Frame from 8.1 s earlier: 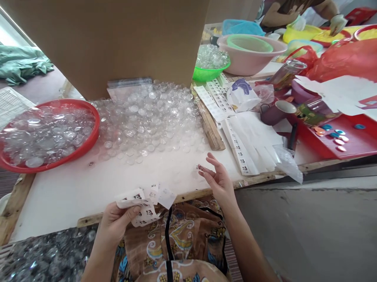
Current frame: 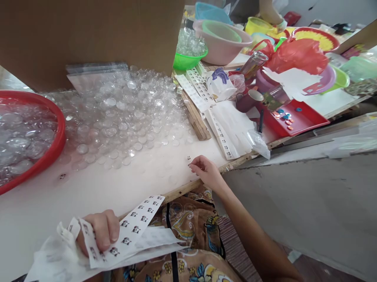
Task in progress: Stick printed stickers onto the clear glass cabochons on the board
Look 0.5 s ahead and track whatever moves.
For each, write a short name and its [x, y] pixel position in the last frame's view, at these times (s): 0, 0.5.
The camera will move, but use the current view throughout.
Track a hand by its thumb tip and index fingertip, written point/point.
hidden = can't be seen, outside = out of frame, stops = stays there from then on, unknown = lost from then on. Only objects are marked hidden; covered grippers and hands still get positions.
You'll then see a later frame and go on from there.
small printed sticker: [189, 166] [173, 180]
left hand: [66, 270]/[81, 255] [43, 267]/[76, 257]
right hand: [190, 166]/[193, 166] [176, 178]/[176, 180]

